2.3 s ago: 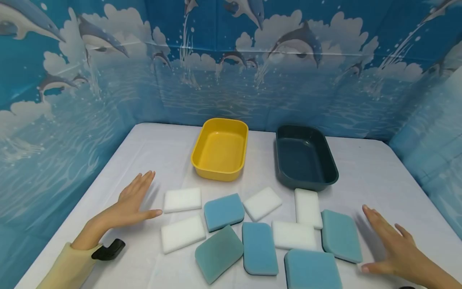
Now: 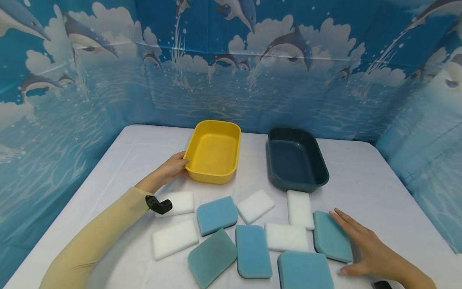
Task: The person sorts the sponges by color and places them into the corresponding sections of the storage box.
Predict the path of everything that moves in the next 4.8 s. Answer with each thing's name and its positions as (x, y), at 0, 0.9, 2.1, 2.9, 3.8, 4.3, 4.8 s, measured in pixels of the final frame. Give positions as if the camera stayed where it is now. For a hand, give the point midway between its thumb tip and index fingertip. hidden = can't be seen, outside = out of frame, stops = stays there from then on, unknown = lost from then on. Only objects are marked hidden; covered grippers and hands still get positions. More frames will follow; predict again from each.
blue scouring sponge: (332, 236) (333, 235) (326, 202) (277, 171) (234, 150) (221, 149) (217, 155)
right hand: (339, 238) (334, 236) (329, 206) (283, 172) (238, 151) (225, 150) (226, 148)

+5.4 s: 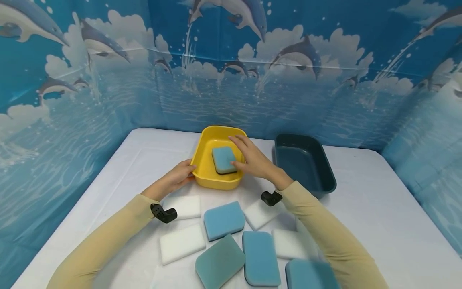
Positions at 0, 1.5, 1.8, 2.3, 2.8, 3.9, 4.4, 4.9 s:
blue scouring sponge: (312, 275) (312, 275) (312, 275) (312, 275) (316, 280) (325, 278) (324, 255) (312, 226)
right hand: (237, 150) (307, 225) (315, 240) (321, 276) (323, 287) (332, 282) (330, 259) (320, 230)

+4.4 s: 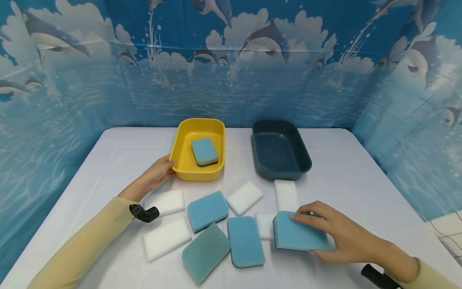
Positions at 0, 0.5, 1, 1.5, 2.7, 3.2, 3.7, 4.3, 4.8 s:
blue scouring sponge: (301, 232) (289, 207) (272, 185) (258, 168) (223, 150) (214, 147) (205, 152) (196, 159) (199, 162)
right hand: (306, 235) (296, 209) (281, 188) (267, 170) (230, 150) (221, 148) (212, 151) (203, 160) (204, 157)

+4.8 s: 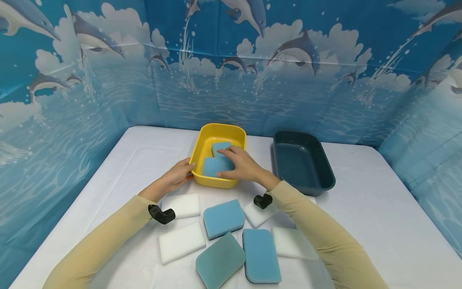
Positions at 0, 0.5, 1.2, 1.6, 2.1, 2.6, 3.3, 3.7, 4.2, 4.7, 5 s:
right hand: (225, 163) (228, 159) (233, 165) (239, 171) (250, 181) (256, 205) (260, 241) (263, 249) (263, 260) stops

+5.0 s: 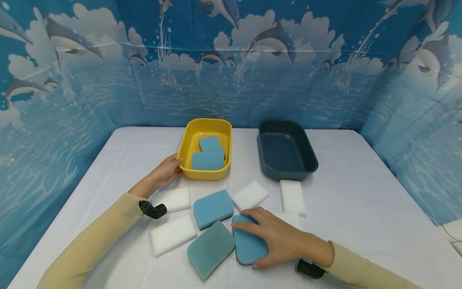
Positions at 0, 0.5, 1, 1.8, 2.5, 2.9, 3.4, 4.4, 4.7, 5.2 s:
blue scouring sponge: (250, 240) (251, 235) (251, 206) (241, 174) (230, 152) (222, 140) (215, 136) (217, 138) stops
white foam sponge: (289, 219) (289, 219) (286, 235) (271, 220) stops
right hand: (248, 244) (248, 240) (249, 212) (243, 176) (232, 154) (224, 142) (218, 135) unknown

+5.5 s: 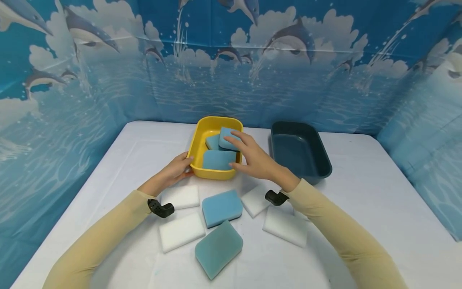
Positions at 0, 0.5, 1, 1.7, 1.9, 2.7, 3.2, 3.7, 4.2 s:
right hand: (234, 150) (241, 168) (245, 187) (237, 232) (233, 241) (227, 250) (229, 251) (230, 255) (233, 253)

